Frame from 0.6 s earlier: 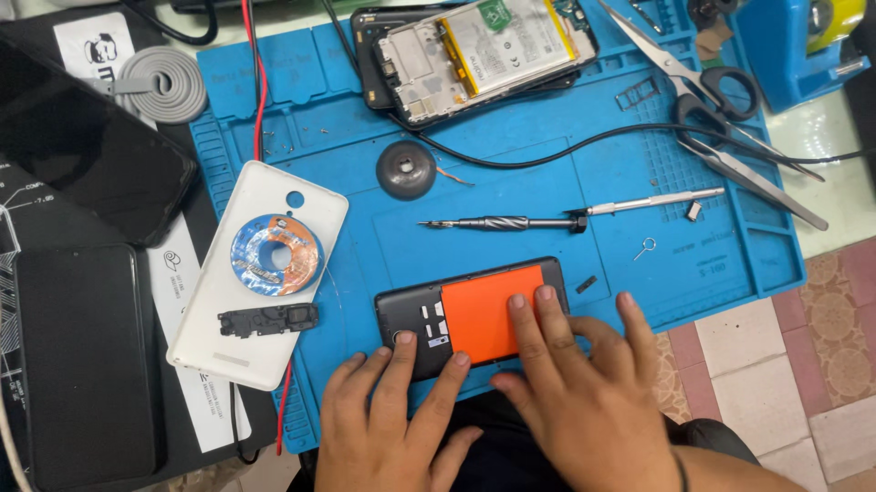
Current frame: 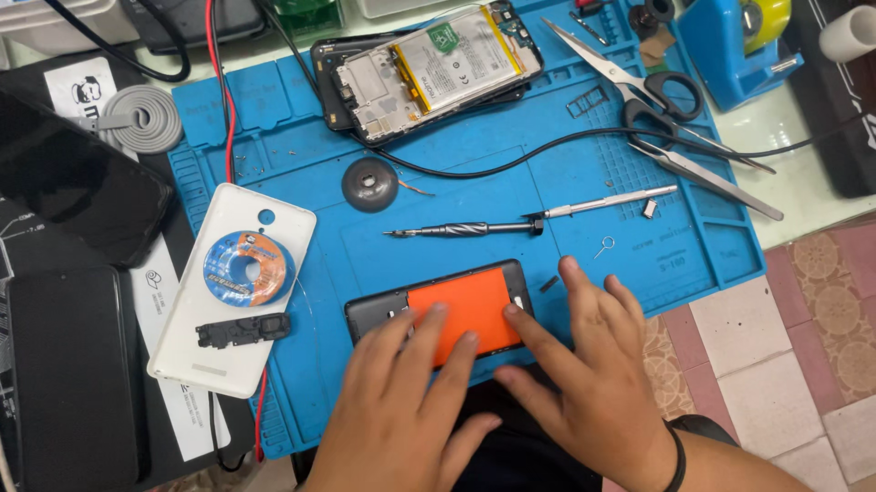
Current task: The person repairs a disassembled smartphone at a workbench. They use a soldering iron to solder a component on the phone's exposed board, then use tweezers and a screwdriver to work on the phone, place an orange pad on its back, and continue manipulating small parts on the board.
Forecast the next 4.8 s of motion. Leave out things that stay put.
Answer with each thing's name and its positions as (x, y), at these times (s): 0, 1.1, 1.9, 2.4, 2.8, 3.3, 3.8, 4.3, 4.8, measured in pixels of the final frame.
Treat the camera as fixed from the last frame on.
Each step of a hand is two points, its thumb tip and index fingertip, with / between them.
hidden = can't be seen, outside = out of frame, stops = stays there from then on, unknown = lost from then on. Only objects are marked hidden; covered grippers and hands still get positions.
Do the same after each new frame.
silver precision screwdriver: (468, 230) (468, 230) (467, 227) (517, 336) (522, 390) (551, 405) (573, 412) (651, 306) (668, 308)
left hand: (489, 426)/(467, 340) (461, 468)/(461, 440) (437, 490)/(432, 470) (438, 380)/(423, 357) (439, 440)/(424, 418) (470, 443)/(457, 425) (475, 466)/(458, 431) (405, 482)/(389, 445) (469, 473)/(460, 416)
right hand: (502, 377)/(512, 314) (733, 153)/(730, 140) (473, 246)/(461, 225) (547, 357)/(516, 324) (555, 402)/(528, 385) (584, 421)/(558, 385) (601, 421)/(580, 394) (662, 331)/(648, 292) (717, 334)/(691, 296)

